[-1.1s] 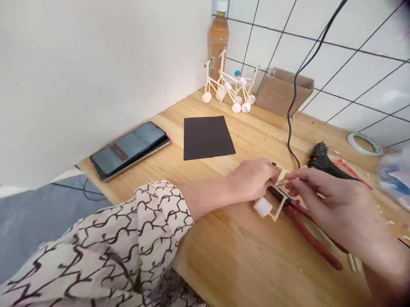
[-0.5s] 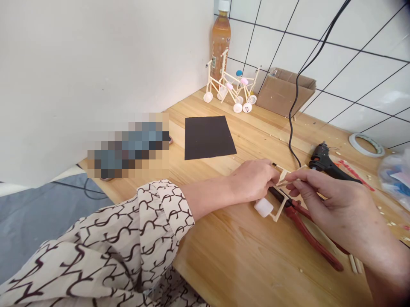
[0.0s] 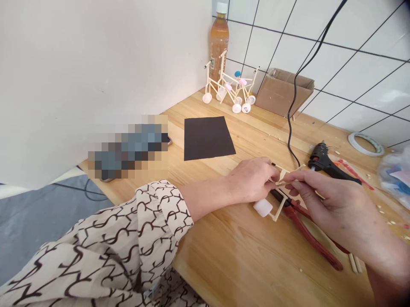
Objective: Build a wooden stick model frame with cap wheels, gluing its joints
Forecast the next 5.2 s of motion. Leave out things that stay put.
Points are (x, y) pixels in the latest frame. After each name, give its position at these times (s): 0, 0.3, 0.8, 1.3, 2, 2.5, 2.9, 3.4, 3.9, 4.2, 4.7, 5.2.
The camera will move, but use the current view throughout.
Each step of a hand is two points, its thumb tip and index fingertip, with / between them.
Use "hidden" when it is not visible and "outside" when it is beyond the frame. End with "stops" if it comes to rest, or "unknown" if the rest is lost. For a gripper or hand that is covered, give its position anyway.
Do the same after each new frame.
short wooden stick stub: (281, 182) (282, 182) (289, 180) (286, 181) (286, 180) (286, 181) stops
left hand: (275, 184)/(280, 184) (285, 186)/(287, 187) (282, 185)/(284, 190) (281, 186)/(283, 192) (283, 186)/(284, 191) (282, 186)/(287, 193) (281, 186)/(286, 191) (279, 186)/(284, 191) (280, 185)/(286, 190) (280, 186)/(285, 191) (282, 187)/(286, 191) (280, 187)/(285, 188)
right hand: (296, 183)/(285, 189) (298, 183)/(286, 190) (300, 182)/(287, 170) (331, 173)/(320, 163) (303, 250)/(282, 243) (284, 247)/(272, 252) stops

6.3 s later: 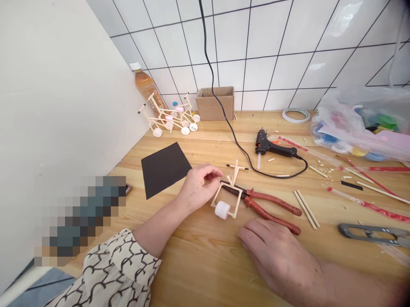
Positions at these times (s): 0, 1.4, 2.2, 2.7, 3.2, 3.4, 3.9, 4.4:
left hand: (218, 178)/(223, 178) (213, 178)/(211, 185) (215, 180)/(215, 186) (214, 181)/(214, 187) (215, 184)/(215, 187) (213, 183)/(214, 185) (213, 182)/(214, 184) (216, 184)/(218, 185)
right hand: (253, 242)/(245, 250) (309, 199)/(318, 208) (305, 200)/(310, 208) (307, 200)/(314, 211) (308, 198)/(309, 207) (310, 199)/(308, 206) (311, 196)/(307, 202) (304, 194)/(306, 202)

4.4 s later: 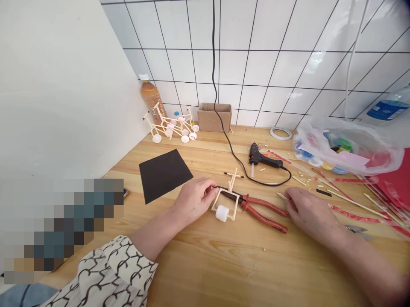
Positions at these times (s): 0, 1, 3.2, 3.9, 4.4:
longer wooden stick: hidden hidden (346, 167) (325, 180) (303, 179)
right hand: (288, 199)/(290, 206) (284, 198)/(290, 207) (351, 178)/(350, 176) (326, 186)/(327, 183) (310, 193)/(317, 203)

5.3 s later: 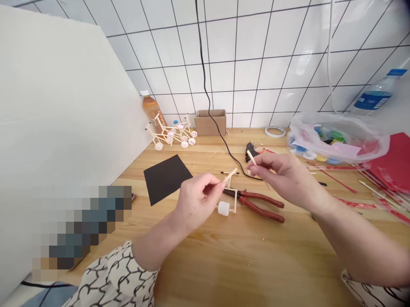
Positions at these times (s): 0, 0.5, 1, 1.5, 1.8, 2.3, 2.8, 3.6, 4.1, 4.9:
longer wooden stick: (252, 159) (249, 166) (250, 162) (239, 156) (238, 156) stops
shorter wooden stick: (230, 176) (228, 168) stops
left hand: (223, 183)/(220, 191) (223, 171)/(219, 181) (223, 170)/(220, 179) (224, 170)/(220, 181) (224, 171)/(220, 181) (225, 171)/(220, 182) (227, 171)/(220, 182) (227, 178)/(225, 177) (225, 180)/(227, 176) (228, 179)/(231, 179)
right hand: (248, 169)/(247, 176) (250, 172)/(254, 182) (252, 169)/(253, 177) (233, 160)/(236, 171) (231, 161)/(235, 172) (230, 161)/(233, 169) (229, 162)/(230, 166) stops

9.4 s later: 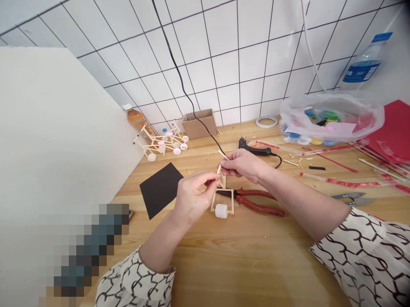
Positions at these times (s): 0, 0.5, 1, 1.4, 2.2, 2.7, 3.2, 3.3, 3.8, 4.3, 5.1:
longer wooden stick: (224, 156) (224, 156) (224, 155) (223, 156) (281, 141) (290, 150) (302, 162) (277, 185) (253, 196) (246, 205) (248, 207)
shorter wooden stick: (218, 171) (218, 171) (219, 171) (219, 170) (280, 161) (285, 173) (291, 187) (268, 210) (247, 212) (240, 204) (241, 207)
left hand: (218, 181)/(222, 180) (218, 180)/(222, 179) (217, 180)/(222, 179) (218, 180)/(221, 178) (219, 181)/(222, 179) (249, 216)/(256, 216) (257, 220)/(262, 221) (262, 224)/(264, 224) (256, 214)/(251, 220) (250, 206)/(249, 212) (252, 210)/(253, 220)
right hand: (220, 164)/(222, 170) (219, 164)/(222, 170) (219, 164)/(222, 170) (218, 163)/(221, 170) (273, 153)/(291, 158) (313, 170)/(315, 163) (284, 168)/(297, 182) (264, 190)/(280, 206) (250, 200)/(240, 206) (242, 210)/(247, 230) (245, 213)/(249, 237)

